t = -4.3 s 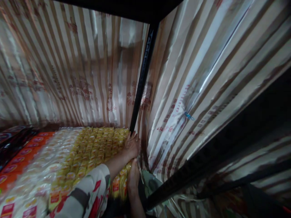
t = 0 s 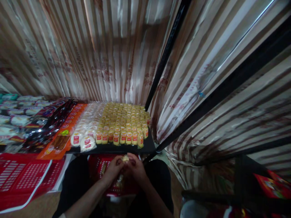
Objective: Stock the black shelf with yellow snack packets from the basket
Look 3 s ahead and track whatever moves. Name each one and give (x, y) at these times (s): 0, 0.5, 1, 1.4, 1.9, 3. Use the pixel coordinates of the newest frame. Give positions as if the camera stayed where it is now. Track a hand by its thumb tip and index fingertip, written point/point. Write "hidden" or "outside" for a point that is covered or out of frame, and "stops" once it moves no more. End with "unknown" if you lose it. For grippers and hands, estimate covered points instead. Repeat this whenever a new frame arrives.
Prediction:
yellow snack packet with red label: (125, 160) (133, 147) (136, 140) (141, 134) (148, 119) (150, 120)
left hand: (127, 161)/(125, 159) (133, 145)/(130, 143) (134, 143)/(132, 140) (140, 137)/(139, 129) (147, 117)/(145, 115) (151, 123)/(152, 120)
right hand: (126, 160)/(126, 155) (137, 148)/(136, 141) (142, 139)/(142, 135) (141, 133)/(140, 127) (150, 132)/(148, 128) (152, 127)/(148, 125)

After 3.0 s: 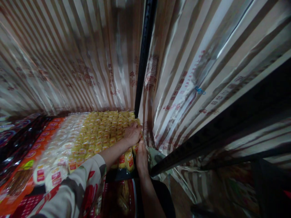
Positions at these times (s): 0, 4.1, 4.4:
left hand: (140, 133)/(142, 129) (100, 195)/(98, 186) (103, 200)/(100, 190)
right hand: (141, 140)/(138, 136) (98, 199)/(98, 196) (98, 210)/(98, 205)

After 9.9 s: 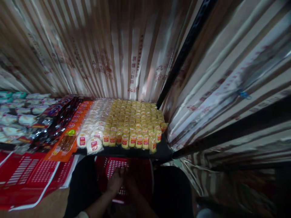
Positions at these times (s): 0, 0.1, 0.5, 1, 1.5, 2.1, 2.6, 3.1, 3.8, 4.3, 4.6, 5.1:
yellow snack packet with red label: hidden hidden (139, 173) (153, 176) (160, 157) (160, 144) (158, 144) (147, 140) (165, 129) (164, 128) (165, 128) (164, 125)
right hand: (120, 172)/(119, 173) (123, 170)/(121, 172) (136, 179)/(133, 176) (157, 180)/(152, 171) (164, 164)/(162, 153) (166, 153)/(167, 145) (164, 146)/(164, 136) (160, 146)/(163, 138) (154, 146)/(157, 138) (162, 144)/(164, 137) (163, 142)/(164, 135) (161, 140)/(162, 134)

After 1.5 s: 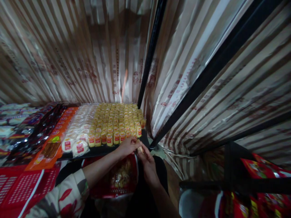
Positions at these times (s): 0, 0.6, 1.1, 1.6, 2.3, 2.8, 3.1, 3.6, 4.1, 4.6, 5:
yellow snack packet with red label: (138, 147) (139, 136) (137, 137) (128, 134) (144, 124) (143, 123) (144, 123) (143, 121) (144, 120) hidden hidden
left hand: (141, 143)/(139, 144) (137, 134)/(139, 129) (133, 138)/(132, 134) (131, 133)/(130, 128) (144, 127)/(146, 124) (144, 125)/(144, 123) (145, 126)/(144, 122) (144, 123)/(144, 123) (146, 123)/(145, 122) (146, 121)/(145, 118) (145, 119)/(146, 120)
right hand: (140, 150)/(140, 143) (142, 141)/(145, 136) (139, 136)/(141, 129) (138, 138)/(141, 131) (135, 139)/(137, 133) (141, 137)/(144, 131) (142, 135)/(143, 129) (141, 133)/(142, 128) stops

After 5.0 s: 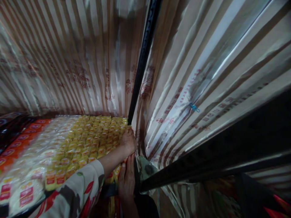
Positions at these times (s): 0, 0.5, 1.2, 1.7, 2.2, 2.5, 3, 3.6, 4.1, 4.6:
yellow snack packet with red label: hidden hidden hidden hidden hidden hidden (118, 174) (118, 174) (124, 162) (133, 148)
left hand: (134, 141)/(136, 141) (139, 139)/(140, 137) (138, 138)/(135, 131) (134, 150)/(133, 143) (118, 178)/(124, 165) (110, 189)/(118, 175) (102, 206)/(114, 194) (105, 197)/(117, 183) (121, 162)/(123, 153) (132, 151)/(136, 144)
right hand: (124, 165)/(129, 155) (124, 166)/(130, 155) (123, 165)/(129, 154) (122, 162)/(128, 152) (125, 160)/(129, 150) (124, 159)/(127, 152) (124, 163)/(132, 154) (117, 184)/(122, 172) (124, 182)/(130, 168) (118, 179)/(120, 165)

